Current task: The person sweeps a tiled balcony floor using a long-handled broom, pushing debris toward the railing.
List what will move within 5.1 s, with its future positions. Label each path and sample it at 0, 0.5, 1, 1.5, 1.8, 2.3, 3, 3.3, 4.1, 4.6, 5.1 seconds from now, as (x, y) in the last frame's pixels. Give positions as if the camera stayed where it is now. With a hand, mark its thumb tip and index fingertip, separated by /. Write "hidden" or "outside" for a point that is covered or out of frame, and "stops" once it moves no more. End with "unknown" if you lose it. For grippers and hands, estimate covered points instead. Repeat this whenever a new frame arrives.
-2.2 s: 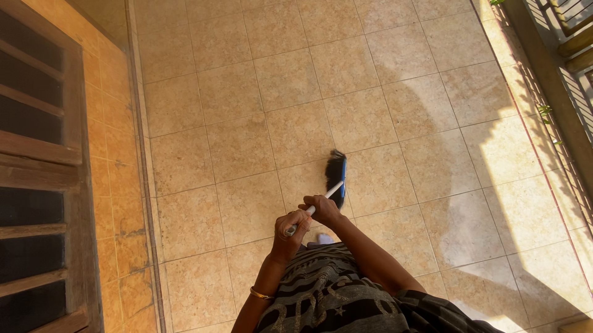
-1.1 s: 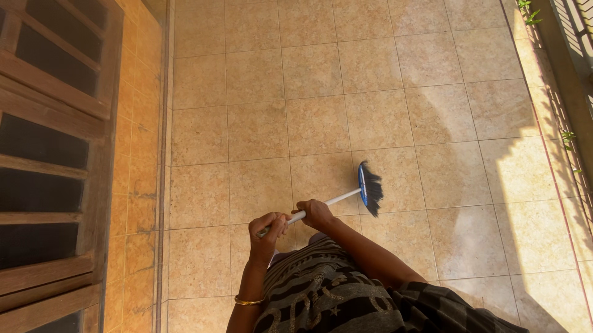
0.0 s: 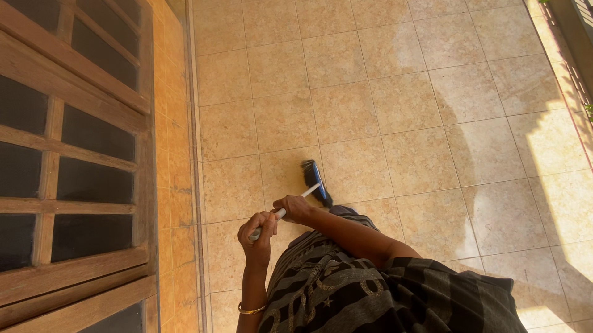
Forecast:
blue broom with white handle and black bristles: (309, 191) (246, 175) (301, 144) (221, 112) (268, 113) (186, 77) (216, 73) (166, 31) outside (216, 0) outside
left hand: (273, 216)/(269, 232) (263, 197)/(252, 218) (261, 142)/(255, 157) (240, 115)/(231, 131) (233, 110)/(228, 123) (153, 73)/(145, 88) (149, 62)/(150, 77) (130, 16)/(128, 32) outside outside outside
right hand: (278, 218)/(281, 213) (236, 214)/(250, 209) (270, 170)/(275, 167) (215, 149)/(231, 148) (246, 139)/(252, 138) (173, 113)/(189, 115) (197, 103)/(207, 103) (167, 81)/(170, 76) (223, 33)/(233, 35) (222, 43)/(231, 43) (212, 1)/(223, 4)

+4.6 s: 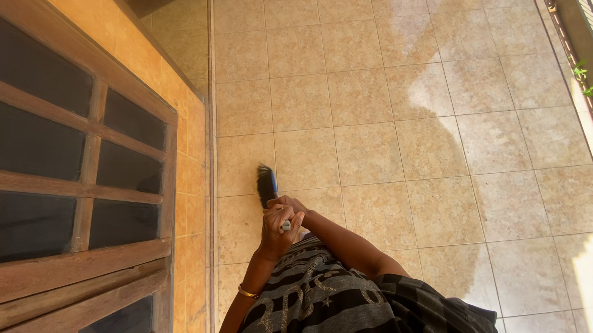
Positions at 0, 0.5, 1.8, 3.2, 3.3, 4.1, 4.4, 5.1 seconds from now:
blue broom with white handle and black bristles: (270, 191) (300, 163) (227, 78) outside outside outside outside outside
left hand: (302, 213)/(288, 225) (255, 187)/(254, 205) (257, 75)/(245, 85) outside outside outside outside outside
right hand: (267, 216)/(277, 215) (263, 188)/(276, 189) (239, 115)/(238, 111) (257, 44)/(269, 46) (248, 36)/(261, 37) (230, 7)/(237, 7) outside outside

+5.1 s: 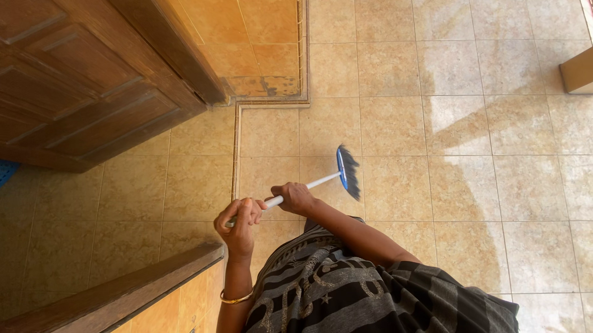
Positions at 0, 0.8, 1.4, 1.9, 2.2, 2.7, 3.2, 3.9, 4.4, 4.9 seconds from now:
blue broom with white handle and black bristles: (320, 181) (320, 139) (281, 185) (310, 209) (303, 200) (356, 142) (377, 88) (393, 52) (378, 22) outside
left hand: (248, 200)/(250, 220) (299, 159)/(295, 170) (277, 215)/(272, 230) (281, 265)/(276, 278) (265, 253)/(264, 269) (349, 152)/(340, 163) (373, 100)/(368, 115) (370, 46)/(363, 57) (429, 21)/(416, 28) outside/(443, 1)
right hand: (273, 201)/(281, 199) (291, 167)/(301, 165) (257, 217)/(260, 211) (278, 234)/(289, 232) (261, 221)/(275, 219) (324, 166)/(330, 163) (330, 120)/(343, 123) (347, 86)/(357, 89) (363, 58)/(376, 57) (388, 48)/(396, 50)

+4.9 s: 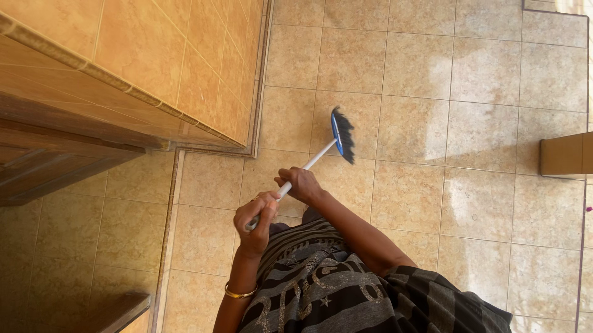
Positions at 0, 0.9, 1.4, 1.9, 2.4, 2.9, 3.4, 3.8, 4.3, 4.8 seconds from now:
blue broom with white handle and black bristles: (318, 156) (332, 199) (327, 236) (358, 283) (405, 274) (467, 328) (439, 311) outside outside outside
left hand: (271, 202)/(273, 216) (280, 256)/(288, 266) (336, 298)/(329, 306) outside (417, 332)/outside outside outside outside outside outside
right hand: (276, 181)/(287, 182) (287, 215)/(298, 215) (308, 247)/(318, 245) (315, 277)/(323, 278) (366, 281)/(373, 275) outside/(404, 330) (397, 321)/(409, 313) outside outside outside

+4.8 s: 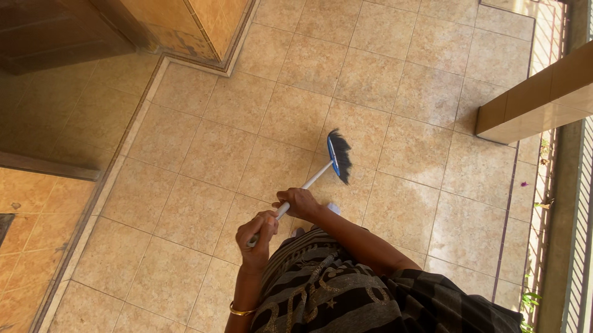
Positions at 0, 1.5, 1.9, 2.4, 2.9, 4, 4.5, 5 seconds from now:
blue broom with white handle and black bristles: (316, 177) (368, 241) (410, 252) (307, 321) outside outside outside outside
left hand: (271, 218)/(274, 227) (391, 278)/(384, 292) (376, 311)/(371, 332) outside outside outside outside outside
right hand: (273, 208)/(286, 204) (341, 263)/(351, 258) (348, 267)/(358, 266) outside outside outside outside outside

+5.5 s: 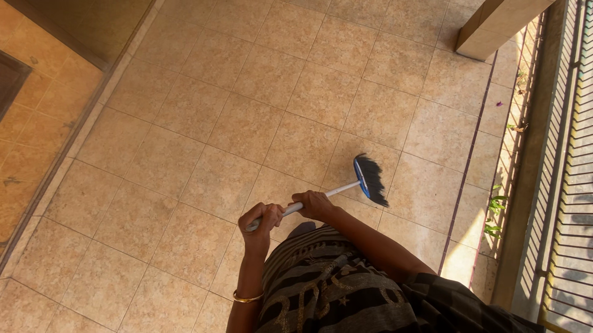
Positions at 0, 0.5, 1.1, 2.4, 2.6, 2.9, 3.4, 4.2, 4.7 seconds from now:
blue broom with white handle and black bristles: (339, 190) (320, 207) (378, 249) outside (308, 328) outside outside outside outside
left hand: (274, 205)/(268, 225) (340, 229)/(327, 245) (351, 302)/(345, 329) outside outside outside outside outside outside
right hand: (291, 208)/(301, 207) (299, 231)/(313, 228) (317, 268)/(331, 266) outside outside/(297, 332) outside outside outside outside

